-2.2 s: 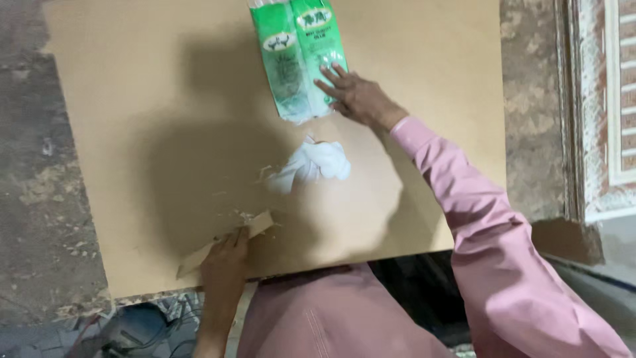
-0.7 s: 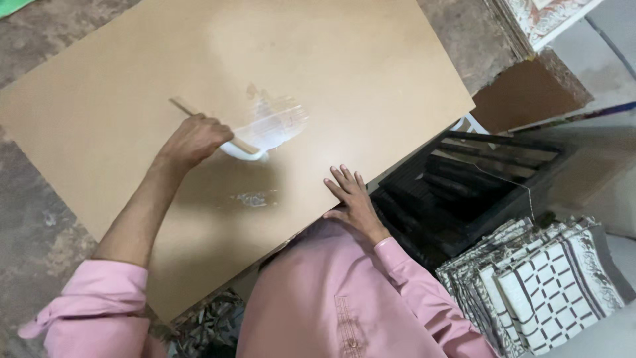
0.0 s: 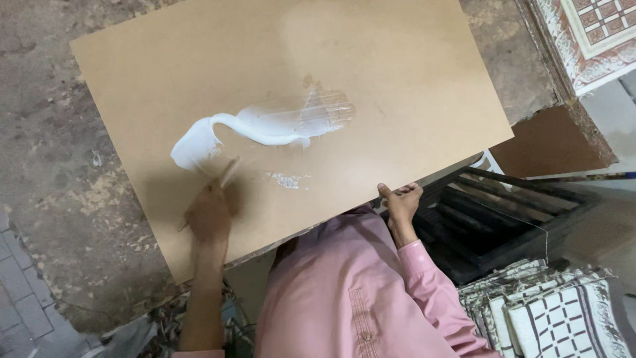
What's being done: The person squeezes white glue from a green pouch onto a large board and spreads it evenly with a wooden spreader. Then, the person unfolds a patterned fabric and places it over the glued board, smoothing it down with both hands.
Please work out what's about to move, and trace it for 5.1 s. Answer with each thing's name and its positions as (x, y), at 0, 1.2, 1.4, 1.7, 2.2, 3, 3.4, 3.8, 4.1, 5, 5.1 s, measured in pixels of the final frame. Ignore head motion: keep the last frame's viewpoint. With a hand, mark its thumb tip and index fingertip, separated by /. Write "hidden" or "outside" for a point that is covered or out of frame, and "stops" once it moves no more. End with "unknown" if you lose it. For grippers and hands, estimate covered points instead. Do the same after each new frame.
flat wooden spreader: (211, 192) (219, 162) (242, 179) (255, 149) (369, 116) (399, 149) (422, 113) (447, 101) (427, 84) (480, 165) (462, 132)
large tan board: (293, 99) (289, 110) (289, 108) (287, 106) (305, 101) (326, 93) (344, 87) (350, 82) (359, 78) (359, 85) (357, 83)
left hand: (221, 195)/(218, 190) (227, 180)/(218, 171) (239, 185)/(232, 180) (266, 163)/(260, 156) (383, 118)/(382, 102) (398, 159)/(398, 151) (414, 127)/(418, 121) (442, 113)/(444, 108) (431, 98)/(423, 99) (464, 164)/(477, 153) (451, 136)/(457, 126)
right hand: (381, 186)/(405, 185) (367, 198)/(392, 194) (371, 199)/(392, 196) (417, 178)/(428, 175) (415, 181)/(418, 180) (450, 174)/(451, 157) (450, 184)/(456, 157) (438, 177)/(437, 159) (444, 181)/(443, 159) (440, 182)/(430, 164) (431, 196)/(423, 167)

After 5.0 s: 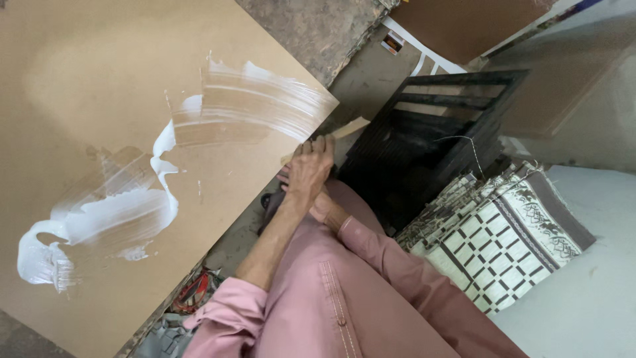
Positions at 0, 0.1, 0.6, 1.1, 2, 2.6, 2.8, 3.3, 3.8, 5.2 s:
flat wooden spreader: (325, 140) (279, 121) (275, 132) (136, 158) (178, 82) (193, 71) (312, 143) (285, 160) (261, 173) (219, 186)
large tan board: (134, 137) (130, 136) (131, 138) (126, 147) (127, 134) (132, 135) (131, 135) (129, 139) (125, 142) (119, 153)
left hand: (308, 147)/(315, 130) (270, 131)/(269, 119) (262, 144)/(266, 136) (149, 166)/(137, 168) (201, 99)/(187, 91) (208, 77)/(205, 77) (301, 148)/(306, 134) (279, 165)/(286, 155) (257, 179)/(260, 164) (212, 195)/(215, 180)
right hand: (294, 177)/(283, 158) (290, 197)/(278, 165) (267, 208)/(265, 179) (262, 216)/(263, 185) (261, 216)/(257, 184) (257, 221)/(256, 185) (256, 218)/(258, 186) (241, 224)/(247, 202) (221, 217)/(227, 213) (216, 260)/(228, 228)

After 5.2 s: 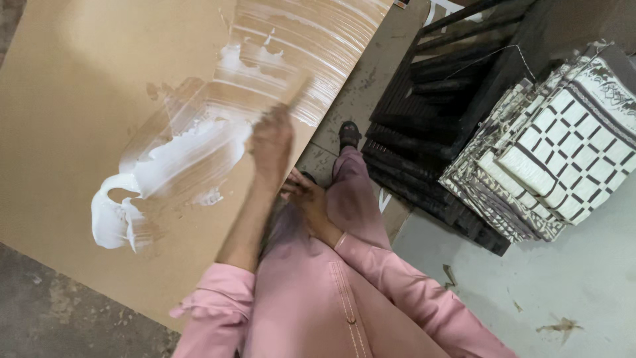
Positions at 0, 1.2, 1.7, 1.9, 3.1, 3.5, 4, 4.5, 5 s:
flat wooden spreader: (279, 107) (263, 190) (258, 221) (155, 177) (206, 244) (179, 204) (171, 216) (197, 240) (221, 269)
large tan board: (177, 85) (165, 98) (169, 120) (168, 137) (174, 149) (165, 164) (172, 165) (166, 181) (157, 181)
left hand: (273, 120)/(275, 101) (257, 200)/(263, 187) (243, 222)/(249, 212) (156, 188)/(161, 174) (199, 247)/(200, 235) (175, 210)/(172, 200) (171, 215)/(169, 209) (201, 256)/(203, 245) (211, 275)/(216, 262)
right hand: (283, 195)/(288, 164) (254, 231)/(251, 214) (249, 250)/(246, 240) (230, 276)/(232, 262) (231, 303)/(241, 274) (231, 310)/(241, 276) (237, 308)/(254, 270) (257, 315)/(252, 290) (275, 305)/(252, 293)

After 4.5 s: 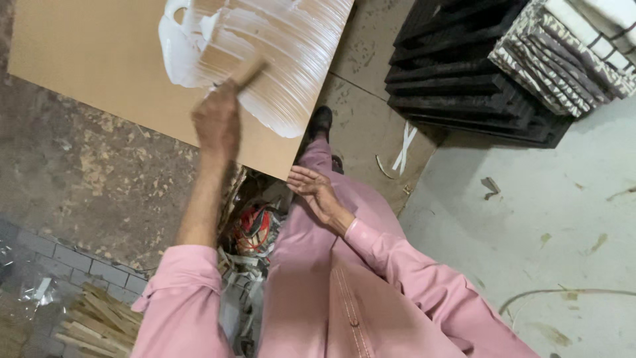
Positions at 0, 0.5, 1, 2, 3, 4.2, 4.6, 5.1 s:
flat wooden spreader: (231, 85) (256, 124) (257, 140) (114, 108) (279, 113) (297, 28) (314, 67) (294, 76)
large tan board: (194, 10) (185, 4) (186, 21) outside outside outside outside outside
left hand: (235, 104)/(237, 92) (247, 131)/(252, 113) (254, 149)/(256, 139) (108, 108)/(104, 95) (279, 125)/(276, 122) (298, 49)/(299, 34) (304, 81)/(309, 69) (287, 92)/(289, 75)
right hand: (295, 186)/(288, 164) (314, 172)/(288, 165) (315, 165)/(287, 158) (299, 184)/(314, 147) (430, 52)/(427, 33) (460, 65)/(391, 67) (460, 69)/(390, 72) (452, 67)/(390, 72)

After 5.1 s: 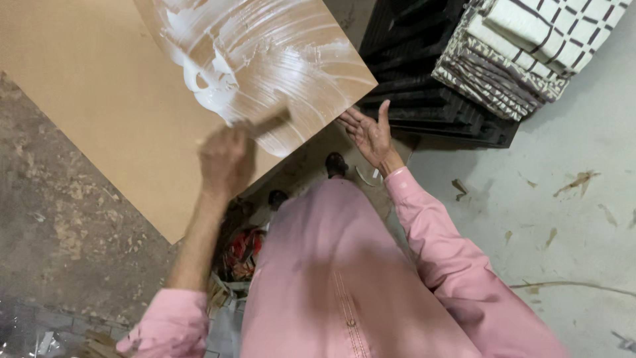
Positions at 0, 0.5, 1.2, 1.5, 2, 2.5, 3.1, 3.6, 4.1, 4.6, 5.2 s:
flat wooden spreader: (246, 127) (209, 131) (228, 146) (180, 114) (173, 132) (153, 164) (149, 152) (162, 248) (79, 121) (87, 113) (172, 221)
large tan board: (164, 30) (167, 35) (181, 42) (182, 42) (181, 49) (171, 61) (169, 73) (169, 80) (140, 23) (198, 41) (185, 75)
left hand: (243, 142)/(241, 127) (204, 147)/(200, 131) (227, 150)/(230, 142) (187, 123)/(189, 118) (178, 150)/(178, 142) (146, 175)/(148, 169) (151, 158)/(152, 150) (153, 248)/(154, 241) (75, 111)/(78, 102) (84, 113)/(81, 101) (170, 228)/(166, 216)
right hand: (389, 100)/(339, 106) (321, 132)/(298, 134) (369, 102)/(324, 98) (330, 142)/(288, 139) (308, 158)/(268, 158) (258, 194)/(255, 174) (295, 188)/(257, 175) (293, 188)/(257, 175) (293, 194)/(264, 167) (489, 226)/(431, 162) outside

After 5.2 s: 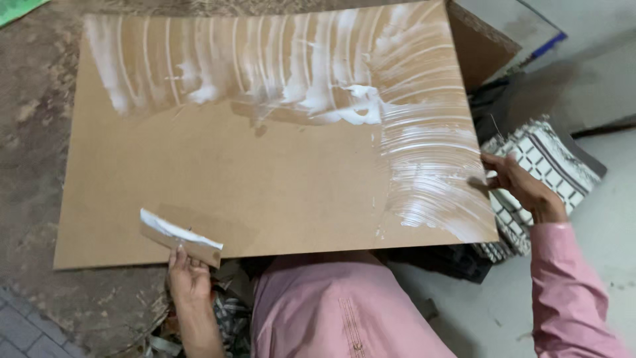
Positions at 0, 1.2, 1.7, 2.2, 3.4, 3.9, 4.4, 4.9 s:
flat wooden spreader: (181, 239) (317, 63) (315, 67) (277, 56) (281, 44) (304, 85) (333, 132) (326, 157)
large tan board: (273, 129) (221, 102) (221, 87) (217, 88) (221, 85) (217, 88) (218, 91) (210, 101)
left hand: (178, 244)/(176, 232) (306, 75)/(310, 60) (305, 77)/(307, 72) (275, 66)/(274, 57) (280, 45)/(278, 42) (299, 86)/(296, 89) (328, 137)/(333, 127) (318, 160)/(324, 146)
right hand: (514, 153)/(478, 156) (389, 100)/(354, 104) (328, 139)/(330, 128) (328, 139)/(327, 134) (320, 144)/(318, 142) (313, 156)/(311, 152) (304, 167)/(307, 160) (296, 185)/(296, 182)

